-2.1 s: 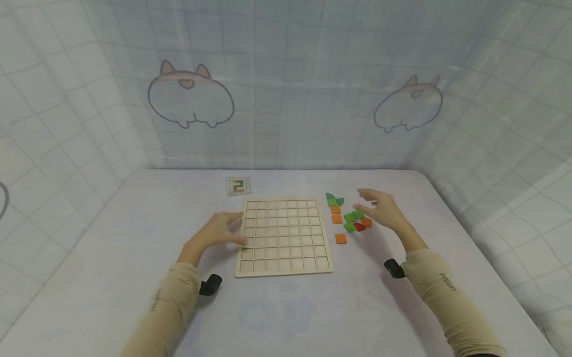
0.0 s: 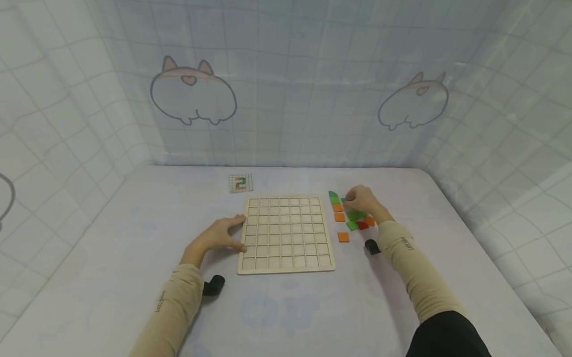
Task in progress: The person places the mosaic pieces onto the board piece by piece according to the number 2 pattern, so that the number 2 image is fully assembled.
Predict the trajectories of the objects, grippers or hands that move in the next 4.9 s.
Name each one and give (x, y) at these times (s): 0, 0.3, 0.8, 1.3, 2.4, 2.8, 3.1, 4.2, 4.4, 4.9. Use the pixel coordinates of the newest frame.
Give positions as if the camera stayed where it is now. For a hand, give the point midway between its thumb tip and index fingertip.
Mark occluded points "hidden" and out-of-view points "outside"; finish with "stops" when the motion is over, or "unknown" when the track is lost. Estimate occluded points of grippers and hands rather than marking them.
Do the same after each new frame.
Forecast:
dark green quarter-circle tile: (345, 200) (344, 200) (311, 192) (294, 202) (294, 208) stops
right hand: (338, 202) (338, 202) (306, 196) (287, 205) (288, 211) (301, 199) (325, 194) (330, 201) stops

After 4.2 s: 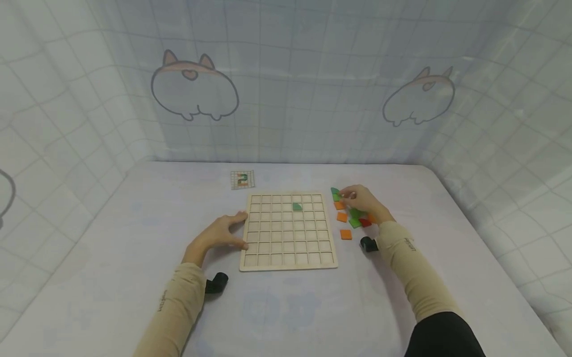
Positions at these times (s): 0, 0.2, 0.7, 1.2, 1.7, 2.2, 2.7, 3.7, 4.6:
light green square tile: (338, 197) (338, 198) (337, 199) (337, 199) (337, 199) (339, 198) (337, 198) (288, 201) (286, 206)
right hand: (332, 199) (332, 199) (332, 199) (330, 200) (328, 201) (331, 199) (331, 201) (283, 204) (281, 209)

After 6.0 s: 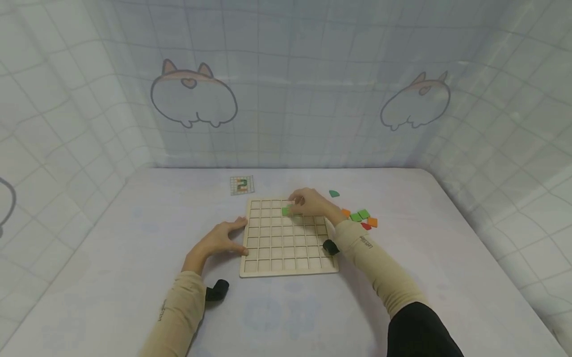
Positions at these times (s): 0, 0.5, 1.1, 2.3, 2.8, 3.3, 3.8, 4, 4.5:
orange square tile: (372, 222) (372, 222) (372, 222) (372, 223) (372, 221) (370, 218) (345, 203) (329, 200) (298, 201)
right hand: (282, 207) (321, 198) (345, 203) (366, 222) (364, 223) (365, 222) (340, 207) (323, 203) (291, 204)

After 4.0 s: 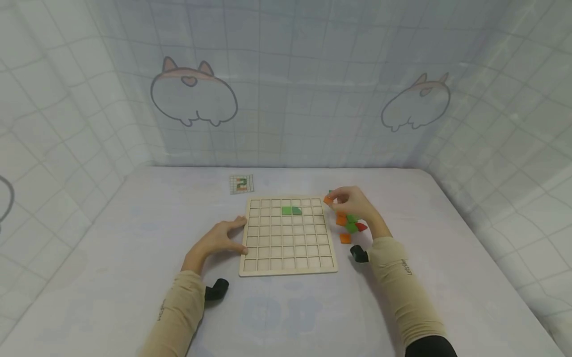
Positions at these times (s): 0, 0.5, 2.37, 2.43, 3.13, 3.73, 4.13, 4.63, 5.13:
orange square tile: (328, 200) (297, 200) (273, 212) stops
right hand: (323, 203) (290, 204) (265, 213) (265, 213) (262, 214) (278, 201) (320, 195) (350, 213) (352, 219)

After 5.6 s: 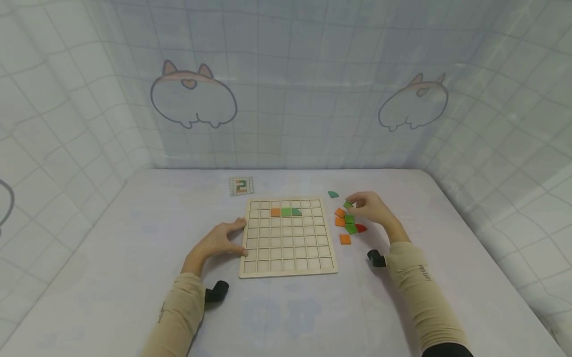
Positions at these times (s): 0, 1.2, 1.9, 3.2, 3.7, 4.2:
light green square tile: (348, 205) (298, 209) (295, 217) stops
right hand: (340, 207) (290, 210) (285, 219) (309, 210) (337, 213) (342, 218)

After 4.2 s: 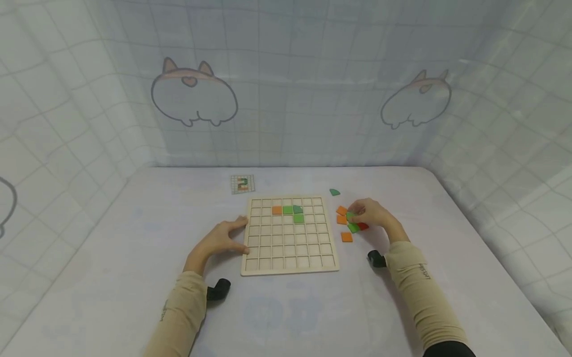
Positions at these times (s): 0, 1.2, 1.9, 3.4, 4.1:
right hand: (343, 217) (348, 213) (347, 210) (332, 211) (335, 210)

